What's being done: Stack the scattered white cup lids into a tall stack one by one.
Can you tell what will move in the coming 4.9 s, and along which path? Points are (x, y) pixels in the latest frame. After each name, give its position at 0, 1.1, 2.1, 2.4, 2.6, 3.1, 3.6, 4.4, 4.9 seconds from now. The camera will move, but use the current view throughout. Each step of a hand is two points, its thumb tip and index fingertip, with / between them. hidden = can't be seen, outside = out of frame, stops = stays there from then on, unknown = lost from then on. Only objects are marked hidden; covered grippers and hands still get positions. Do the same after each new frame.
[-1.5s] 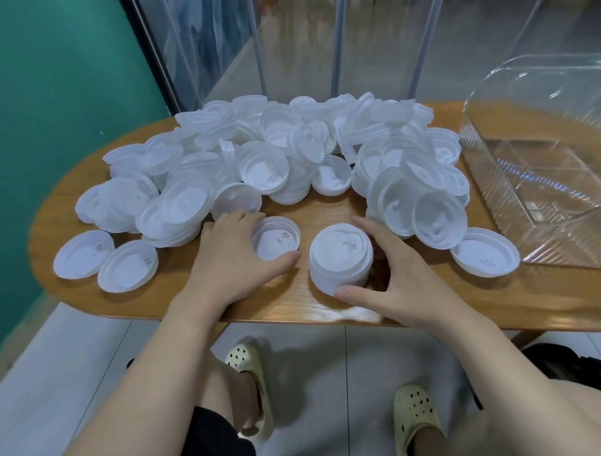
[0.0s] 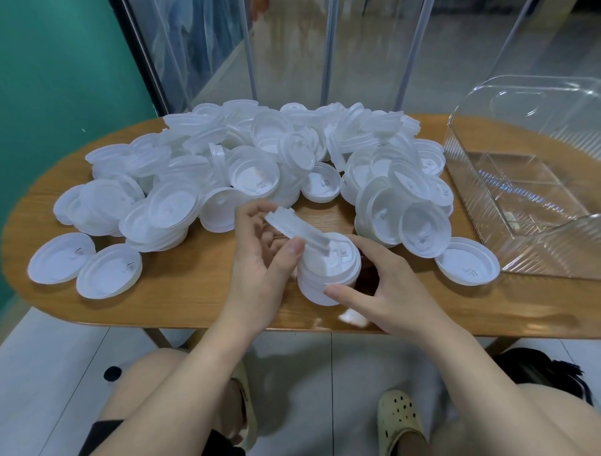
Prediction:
white plastic cup lid: (297, 230) (330, 254) (328, 256) (327, 255) (327, 255) (327, 255) (327, 255) (327, 255) hidden
white plastic cup lid: (224, 209) (224, 209) (224, 209) (224, 209) (224, 208) (235, 210) (247, 227) (304, 238) (324, 254)
left hand: (299, 240)/(281, 210) (326, 271)/(322, 231) (327, 276)/(320, 231) (265, 228)/(259, 210) (244, 221)/(205, 192) (252, 208)/(235, 199) (268, 236)/(231, 208) (316, 266)/(295, 217) (330, 280)/(322, 231)
right hand: (325, 292)/(330, 238) (327, 297)/(329, 237) (326, 301)/(338, 222) (331, 287)/(338, 223) (326, 278)/(339, 220) (327, 288)/(332, 231) (327, 291)/(329, 230) (320, 288)/(326, 230) (322, 292)/(326, 236)

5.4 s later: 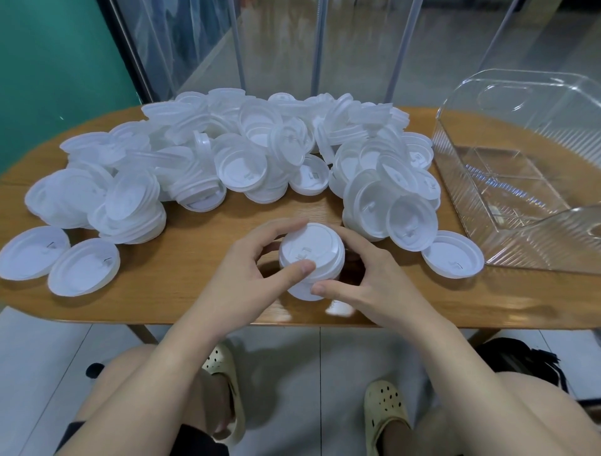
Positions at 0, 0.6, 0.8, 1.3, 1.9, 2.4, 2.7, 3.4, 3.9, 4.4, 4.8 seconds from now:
white plastic cup lid: (241, 166) (241, 166) (241, 166) (241, 190) (251, 228) (246, 214) (300, 226) (311, 244) stops
left hand: (311, 263)/(307, 221) (290, 239)/(291, 216) (254, 203)/(246, 177) (240, 198)/(243, 197) (220, 221)/(217, 206) (270, 227)/(235, 196) (312, 253)/(298, 209) (309, 250)/(311, 219) (307, 252)/(309, 224) (267, 212)/(248, 195) (259, 210)/(248, 217)

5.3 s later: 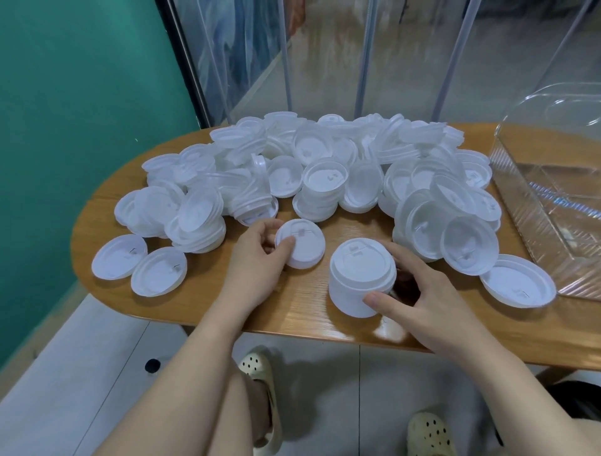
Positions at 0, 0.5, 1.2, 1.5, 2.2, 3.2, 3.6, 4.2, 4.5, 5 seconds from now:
white plastic cup lid: (300, 243) (310, 246) (363, 257) (364, 260) (367, 256) (367, 256) hidden hidden hidden hidden
white plastic cup lid: (325, 176) (325, 176) (325, 176) (325, 176) (332, 174) (357, 231) (379, 249) (395, 251) (399, 255) (402, 268)
left hand: (291, 236)/(286, 224) (330, 258)/(298, 236) (362, 278)/(360, 235) (365, 281)/(360, 239) (339, 195)/(331, 178) (327, 228)/(320, 221) (343, 240)/(339, 238) (354, 237)/(343, 240) (351, 237)/(343, 240) (353, 239)/(344, 246)
right hand: (360, 299)/(369, 243) (363, 300)/(366, 246) (362, 298)/(366, 245) (362, 302)/(370, 243) (362, 292)/(375, 236) (365, 286)/(376, 232) (363, 289)/(377, 233) (360, 287)/(381, 221) (363, 284)/(383, 223) (366, 278)/(384, 229)

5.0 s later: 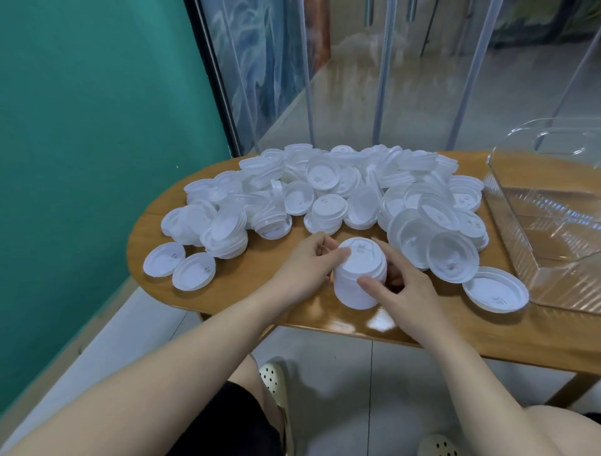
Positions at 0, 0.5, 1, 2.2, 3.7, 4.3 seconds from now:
white plastic cup lid: (360, 257) (312, 263) (312, 263) (312, 263) hidden hidden
white plastic cup lid: (227, 223) (227, 223) (228, 216) (265, 243) (318, 254) (324, 253)
left hand: (347, 247)/(341, 254) (272, 228)/(267, 223) (234, 223)/(234, 227) (263, 238)/(252, 229) (330, 271)/(316, 231) (306, 245)/(302, 223)
right hand: (357, 279)/(370, 238) (332, 285)/(344, 247) (313, 278)/(325, 242) (317, 280)/(328, 239) (317, 289)/(324, 244) (317, 289)/(326, 245)

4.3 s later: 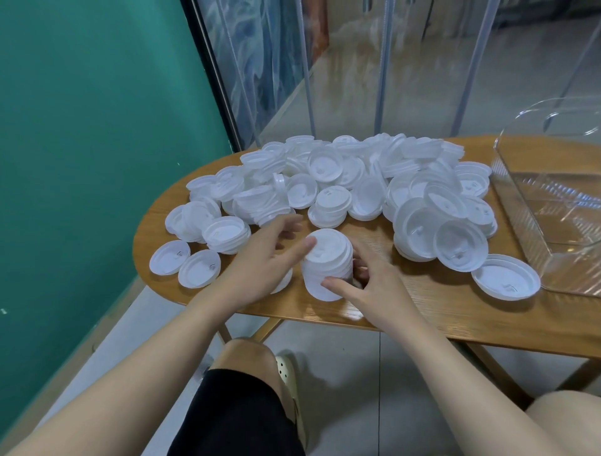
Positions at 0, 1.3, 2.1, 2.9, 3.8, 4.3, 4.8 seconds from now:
white plastic cup lid: (282, 279) (279, 234) (311, 228) (322, 241) (328, 241) stops
white plastic cup lid: (225, 231) (225, 231) (225, 231) (225, 231) (225, 231) (228, 229) (239, 222)
left hand: (312, 238)/(306, 217) (302, 241)/(286, 211) (333, 243)/(303, 213) (339, 264)/(314, 229) (278, 248)/(268, 222) (245, 231)/(213, 218) (258, 231)/(229, 203)

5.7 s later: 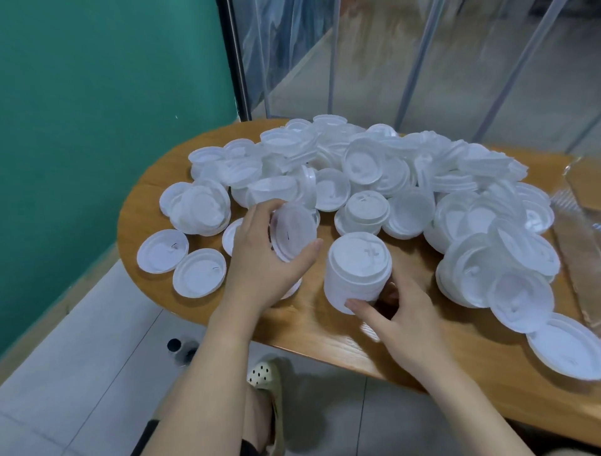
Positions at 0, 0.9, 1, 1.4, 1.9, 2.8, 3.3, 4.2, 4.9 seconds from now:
white plastic cup lid: (293, 231) (351, 228) (347, 233) (350, 242) (345, 246) (347, 245) (347, 245) hidden hidden
white plastic cup lid: (288, 285) (288, 285) (288, 285) (288, 285) (288, 285) (285, 278) (280, 260) (346, 233) (345, 247)
left hand: (321, 242)/(290, 208) (380, 254)/(343, 203) (366, 260)/(338, 211) (377, 271)/(336, 223) (363, 279)/(338, 227) (309, 293)/(284, 237) (306, 254)/(272, 220) (366, 254)/(331, 209) (365, 273)/(329, 230)
right hand: (345, 303)/(365, 256) (337, 288)/(353, 244) (338, 290)/(353, 246) (340, 292)/(355, 244) (334, 289)/(350, 241) (335, 294)/(357, 250) (326, 300)/(349, 250) (329, 292)/(346, 249) (330, 292)/(345, 243)

